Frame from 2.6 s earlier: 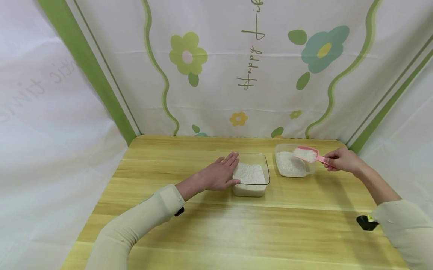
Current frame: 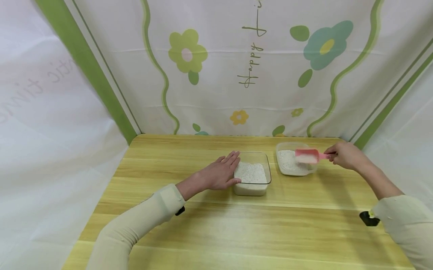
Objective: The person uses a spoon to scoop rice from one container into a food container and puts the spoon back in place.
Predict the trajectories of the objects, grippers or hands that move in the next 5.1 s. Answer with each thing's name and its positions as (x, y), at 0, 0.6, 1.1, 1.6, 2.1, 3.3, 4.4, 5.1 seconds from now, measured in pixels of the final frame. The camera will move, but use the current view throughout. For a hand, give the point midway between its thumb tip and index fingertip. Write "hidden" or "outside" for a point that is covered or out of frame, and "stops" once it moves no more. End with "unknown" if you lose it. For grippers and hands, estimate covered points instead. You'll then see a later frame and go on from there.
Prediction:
pink plastic scoop: (311, 156) (312, 158) (309, 150) (295, 147) (267, 156) (251, 168) (253, 172) (256, 171)
right hand: (331, 157) (331, 156) (330, 149) (316, 148) (289, 153) (255, 166) (268, 171) (274, 172)

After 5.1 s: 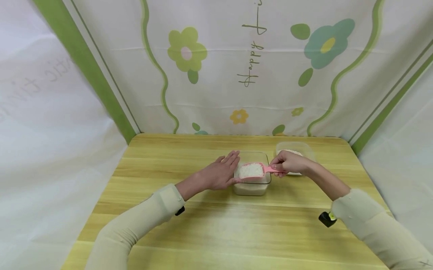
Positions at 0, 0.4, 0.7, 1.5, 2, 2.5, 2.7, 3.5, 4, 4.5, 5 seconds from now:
pink plastic scoop: (256, 170) (260, 166) (262, 164) (284, 157) (302, 152) (314, 152) (317, 152) (321, 150) (322, 151) (321, 151) (321, 154)
right hand: (274, 172) (278, 170) (279, 168) (302, 162) (320, 158) (332, 158) (334, 158) (339, 157) (340, 157) (338, 157) (337, 161)

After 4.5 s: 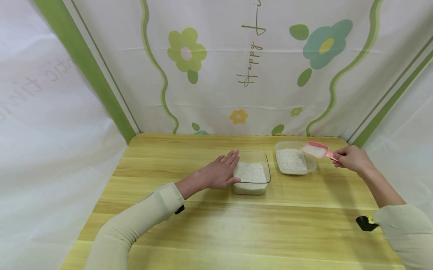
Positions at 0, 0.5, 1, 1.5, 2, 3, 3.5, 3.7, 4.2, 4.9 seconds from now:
pink plastic scoop: (320, 151) (320, 154) (319, 156) (321, 157) (320, 158) (315, 156) (304, 151) (289, 153) (259, 158) (246, 166)
right hand: (337, 157) (336, 160) (337, 161) (339, 162) (340, 163) (334, 161) (323, 155) (309, 156) (279, 157) (257, 163)

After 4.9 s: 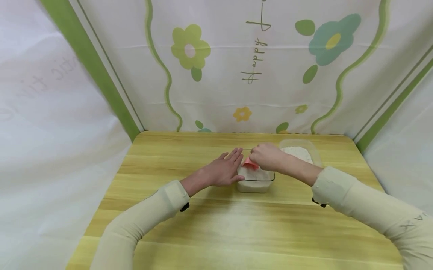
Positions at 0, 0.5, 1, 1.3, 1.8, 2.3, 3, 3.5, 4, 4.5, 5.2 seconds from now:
pink plastic scoop: (250, 164) (253, 171) (255, 171) (256, 169) (260, 164) (264, 162) (278, 158) (293, 153) (309, 152) (316, 154) (315, 154)
right hand: (261, 161) (267, 163) (270, 169) (274, 168) (278, 166) (281, 165) (296, 162) (311, 159) (328, 158) (335, 157) (334, 158)

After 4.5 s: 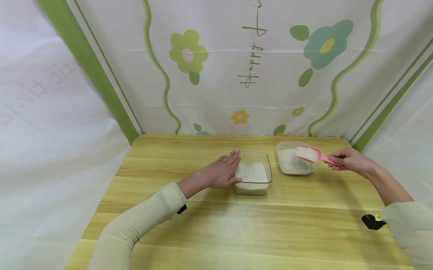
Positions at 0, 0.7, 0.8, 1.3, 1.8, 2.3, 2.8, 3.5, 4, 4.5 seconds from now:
pink plastic scoop: (313, 155) (312, 156) (312, 156) (313, 155) (313, 152) (312, 151) (314, 150) (314, 150) (313, 148) (285, 148)
right hand: (331, 159) (330, 159) (330, 159) (332, 158) (330, 155) (330, 154) (331, 152) (331, 152) (332, 150) (303, 149)

